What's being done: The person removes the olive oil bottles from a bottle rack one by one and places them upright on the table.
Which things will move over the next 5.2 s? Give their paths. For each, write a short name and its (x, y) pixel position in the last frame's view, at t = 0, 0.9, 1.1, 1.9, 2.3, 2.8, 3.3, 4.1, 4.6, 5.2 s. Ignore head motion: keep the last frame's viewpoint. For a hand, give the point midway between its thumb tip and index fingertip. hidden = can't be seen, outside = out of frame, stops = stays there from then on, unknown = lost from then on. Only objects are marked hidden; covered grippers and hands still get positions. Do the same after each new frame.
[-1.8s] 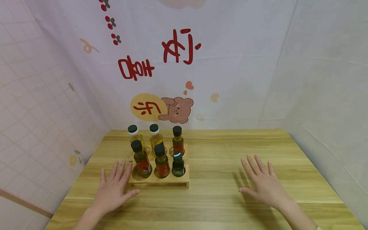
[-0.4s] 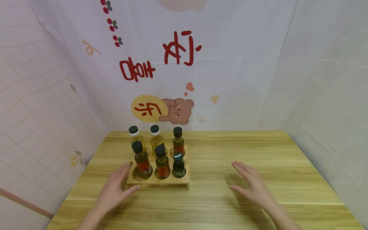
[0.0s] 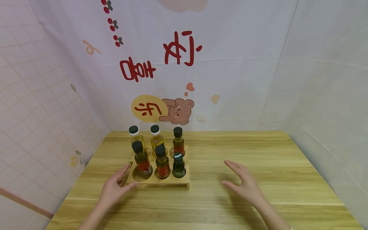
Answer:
small dark green olive oil bottle: (179, 167) (179, 167) (179, 167) (179, 167) (179, 167) (179, 166) (179, 166) (195, 160) (220, 160) (249, 152)
right hand: (225, 173) (206, 173) (201, 173) (186, 165) (178, 159) (177, 159) (178, 159) (198, 152) (224, 151) (254, 143)

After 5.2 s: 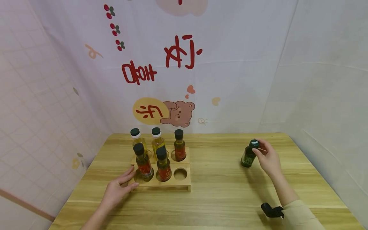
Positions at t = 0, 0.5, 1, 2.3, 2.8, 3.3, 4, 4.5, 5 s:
small dark green olive oil bottle: (250, 154) (257, 151) stops
right hand: (255, 145) (264, 141) (266, 140) (271, 152) (263, 156) (248, 158) (224, 159) (210, 162) (195, 163)

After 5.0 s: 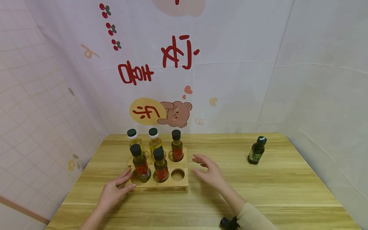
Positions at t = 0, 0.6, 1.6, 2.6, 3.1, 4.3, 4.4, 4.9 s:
red-labeled olive oil bottle with black cap: (160, 166) (160, 166) (160, 166) (161, 167) (163, 164) (214, 158) (220, 159) (243, 162)
right hand: (193, 164) (174, 164) (160, 159) (157, 158) (162, 153) (218, 146) (224, 147) (250, 150)

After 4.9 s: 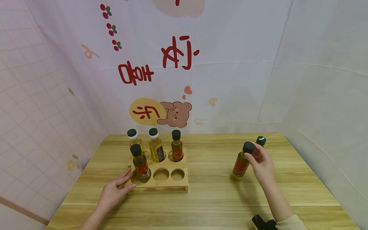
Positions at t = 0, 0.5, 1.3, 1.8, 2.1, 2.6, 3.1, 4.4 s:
red-labeled olive oil bottle with black cap: (243, 162) (256, 161) (263, 159) stops
right hand: (249, 150) (265, 148) (272, 146) (274, 146) (277, 149) (281, 154) (272, 160) (226, 165)

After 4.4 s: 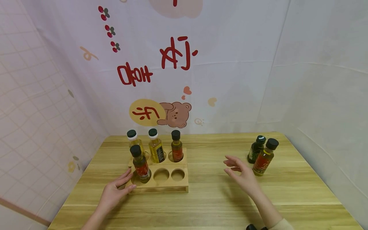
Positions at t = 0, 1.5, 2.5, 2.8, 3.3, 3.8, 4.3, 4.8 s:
right hand: (226, 164) (167, 169) (142, 156) (138, 154) (135, 152) (134, 154) (135, 155) (138, 147)

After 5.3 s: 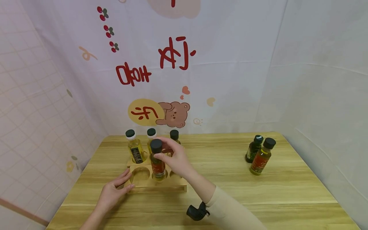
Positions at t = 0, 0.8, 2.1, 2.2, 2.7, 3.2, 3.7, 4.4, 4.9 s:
red-labeled olive oil bottle with black cap: (158, 161) (199, 161) (253, 168) (256, 169) (269, 170) (271, 171) stops
right hand: (154, 148) (199, 149) (259, 156) (263, 156) (277, 158) (280, 158) (282, 157) (283, 153) (277, 145)

